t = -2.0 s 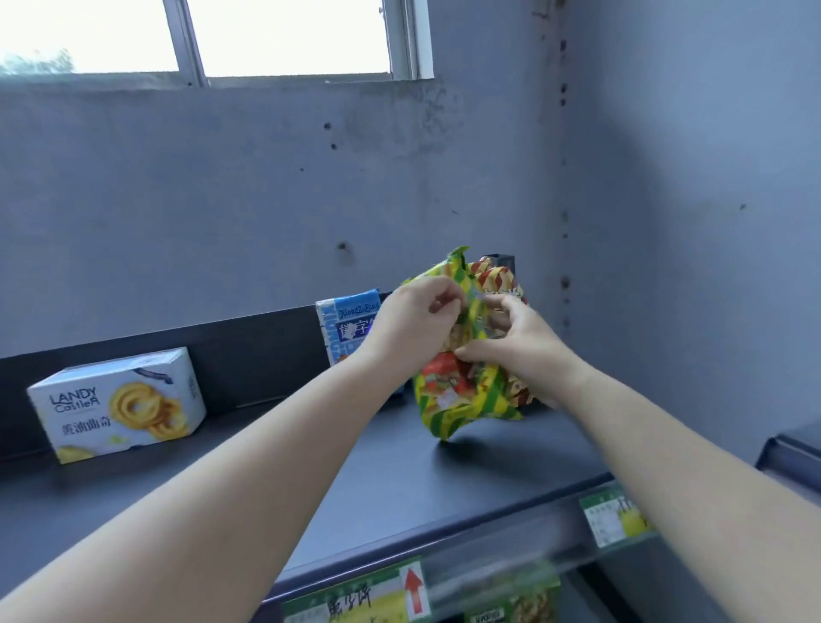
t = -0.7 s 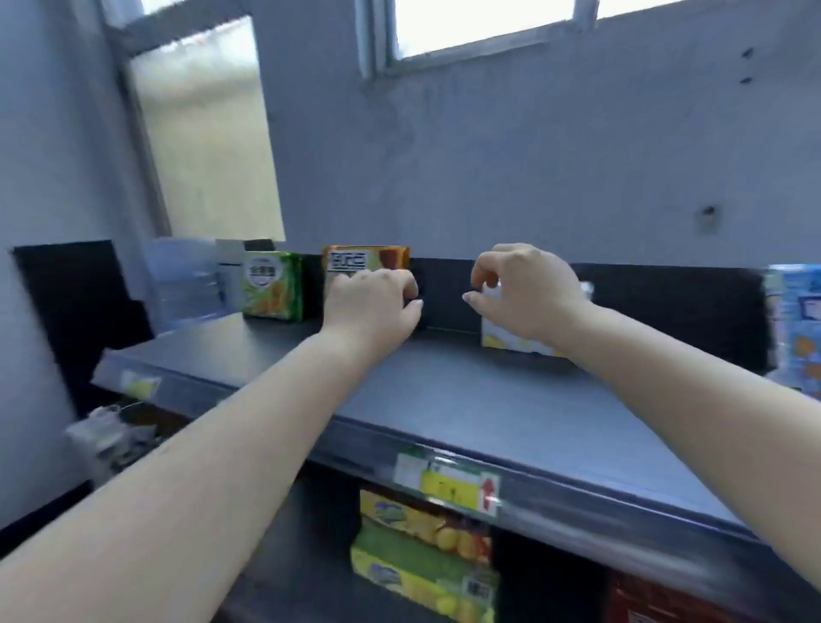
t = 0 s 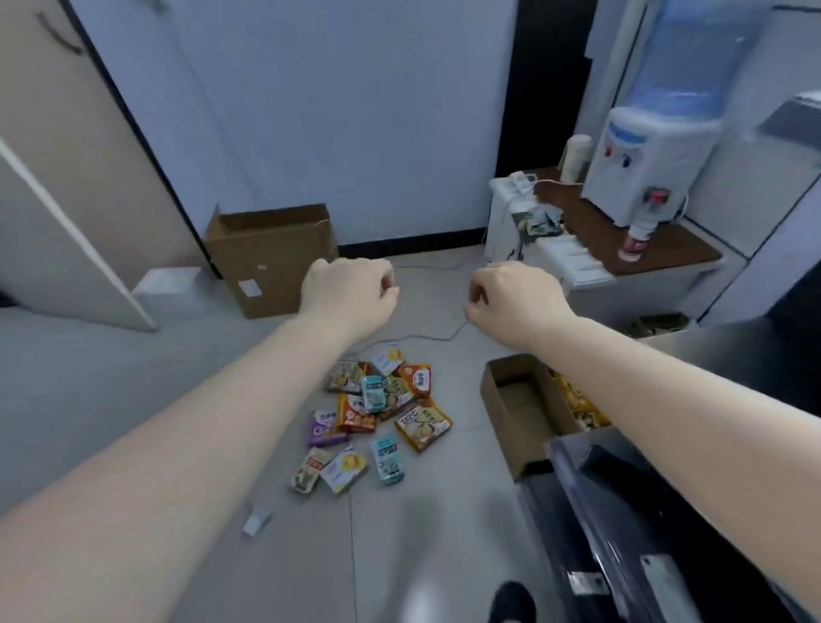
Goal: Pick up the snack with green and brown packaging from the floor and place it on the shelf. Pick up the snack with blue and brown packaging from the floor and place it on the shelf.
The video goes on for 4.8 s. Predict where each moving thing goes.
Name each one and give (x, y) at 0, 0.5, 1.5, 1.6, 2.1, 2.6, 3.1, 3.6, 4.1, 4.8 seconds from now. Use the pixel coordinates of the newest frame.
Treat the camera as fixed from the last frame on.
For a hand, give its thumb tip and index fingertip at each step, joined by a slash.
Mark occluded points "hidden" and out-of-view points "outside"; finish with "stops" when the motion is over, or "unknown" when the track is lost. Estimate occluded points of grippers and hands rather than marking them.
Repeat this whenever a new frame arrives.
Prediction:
teal koala biscuit pack: (387, 459) (387, 459) (389, 456) (387, 449) (381, 331) (443, 116) outside outside outside hidden
brown and orange walnut cookie pack: (423, 424) (423, 424) (422, 436) (419, 431) (433, 316) (546, 85) outside hidden outside outside
left hand: (400, 275)/(394, 281) (345, 356)/(343, 362) (380, 451)/(381, 454) (376, 444)/(377, 448) (368, 322)/(368, 325) (425, 92)/(427, 104) outside outside outside unknown
right hand: (466, 296)/(474, 293) (413, 335)/(416, 338) (439, 425)/(439, 427) (433, 419)/(435, 420) (446, 303)/(452, 304) (578, 52)/(581, 67) unknown

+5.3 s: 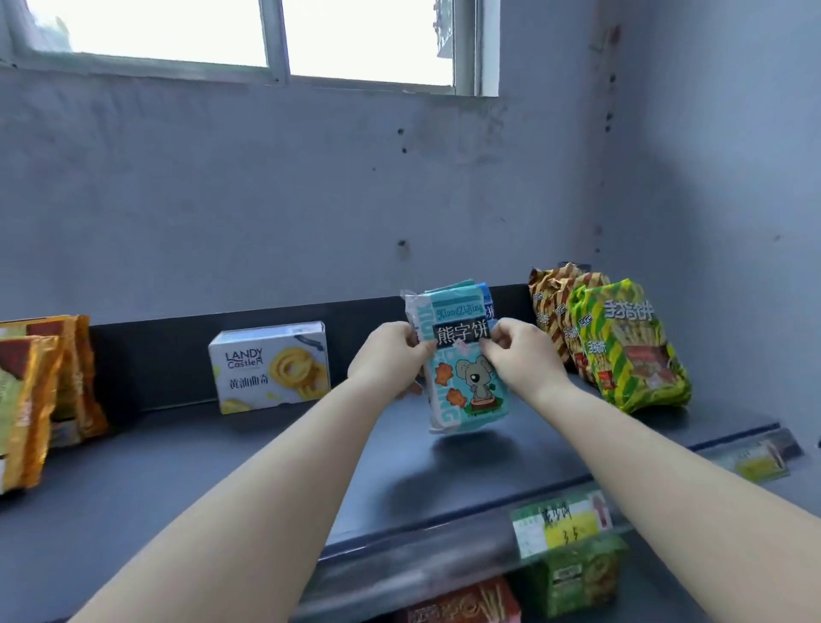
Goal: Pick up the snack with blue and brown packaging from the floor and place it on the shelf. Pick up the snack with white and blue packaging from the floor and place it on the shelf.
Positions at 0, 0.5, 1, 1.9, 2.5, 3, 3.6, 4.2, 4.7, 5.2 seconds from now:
teal koala biscuit pack: (459, 358) (478, 353) hidden hidden hidden hidden hidden hidden hidden hidden
left hand: (434, 337)/(430, 351) (417, 331)/(407, 346) outside unknown
right hand: (479, 335)/(485, 348) (452, 319)/(458, 309) outside unknown

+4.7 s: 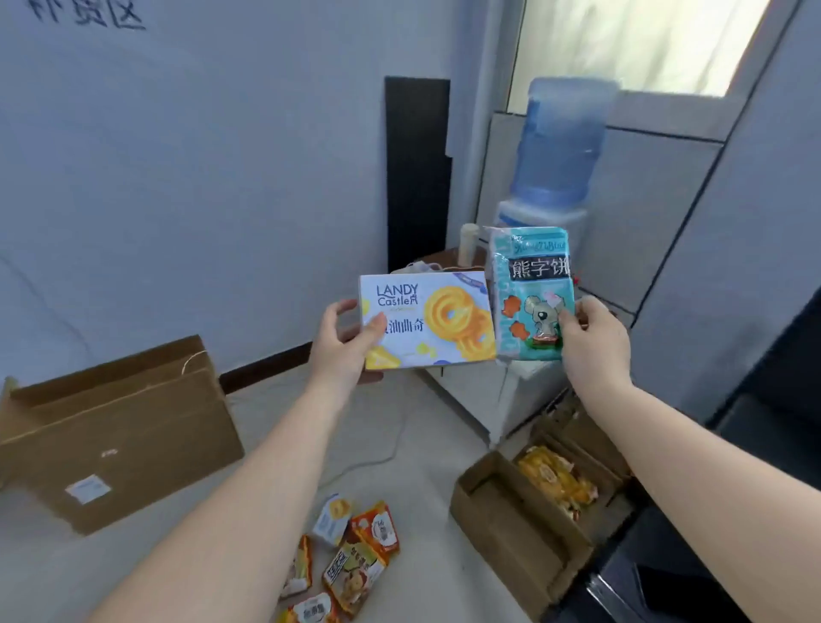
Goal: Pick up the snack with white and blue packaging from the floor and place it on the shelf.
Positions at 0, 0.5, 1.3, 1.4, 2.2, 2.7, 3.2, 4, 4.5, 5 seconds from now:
white and blue Landy Castle cookie box: (427, 319) outside hidden hidden hidden hidden hidden hidden hidden hidden
teal koala biscuit pack: (532, 293) outside hidden hidden hidden hidden hidden hidden hidden hidden
left hand: (383, 315)/(362, 302) outside unknown
right hand: (565, 303)/(561, 320) outside unknown

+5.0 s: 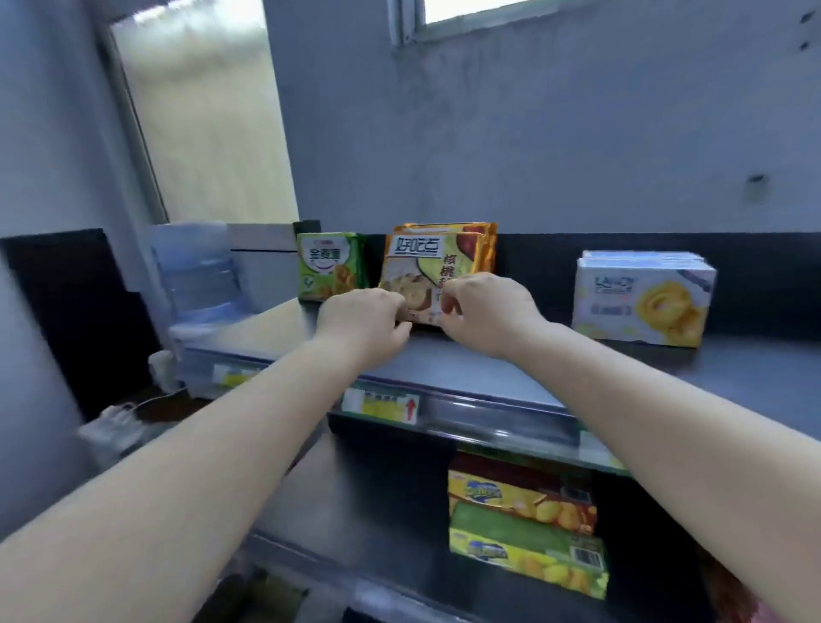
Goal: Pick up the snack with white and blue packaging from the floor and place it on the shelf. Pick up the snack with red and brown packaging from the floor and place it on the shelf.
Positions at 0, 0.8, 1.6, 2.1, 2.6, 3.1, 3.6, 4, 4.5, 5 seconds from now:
red ring biscuit pack: hidden outside outside outside outside outside outside outside (168, 287) (305, 276)
brown and orange walnut cookie pack: hidden outside outside outside outside outside outside (26, 322) (292, 292) (415, 291)
left hand: (414, 315)/(406, 313) outside outside outside outside outside outside outside (158, 277)/(150, 284) (287, 278)/(276, 276)
right hand: (437, 304)/(446, 301) outside outside outside outside outside outside (101, 304)/(92, 309) (342, 279)/(340, 280) (466, 293)/(469, 295)

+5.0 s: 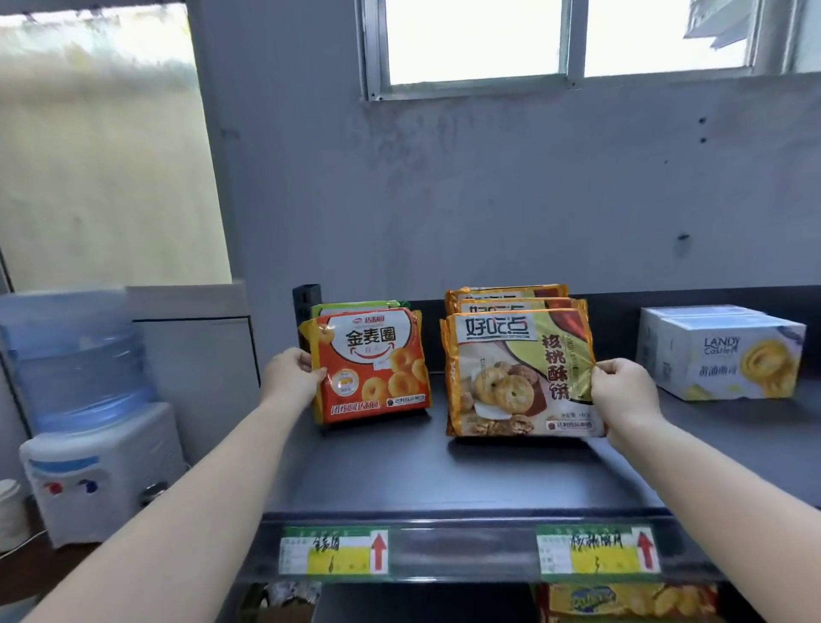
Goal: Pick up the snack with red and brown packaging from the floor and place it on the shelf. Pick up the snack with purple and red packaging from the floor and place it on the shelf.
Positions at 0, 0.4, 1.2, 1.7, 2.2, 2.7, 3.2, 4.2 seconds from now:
red ring biscuit pack: (368, 365) (361, 347) stops
left hand: (323, 368)/(316, 367) (273, 379)/(267, 376) unknown
right hand: (594, 369)/(584, 370) (468, 343)/(478, 333) unknown

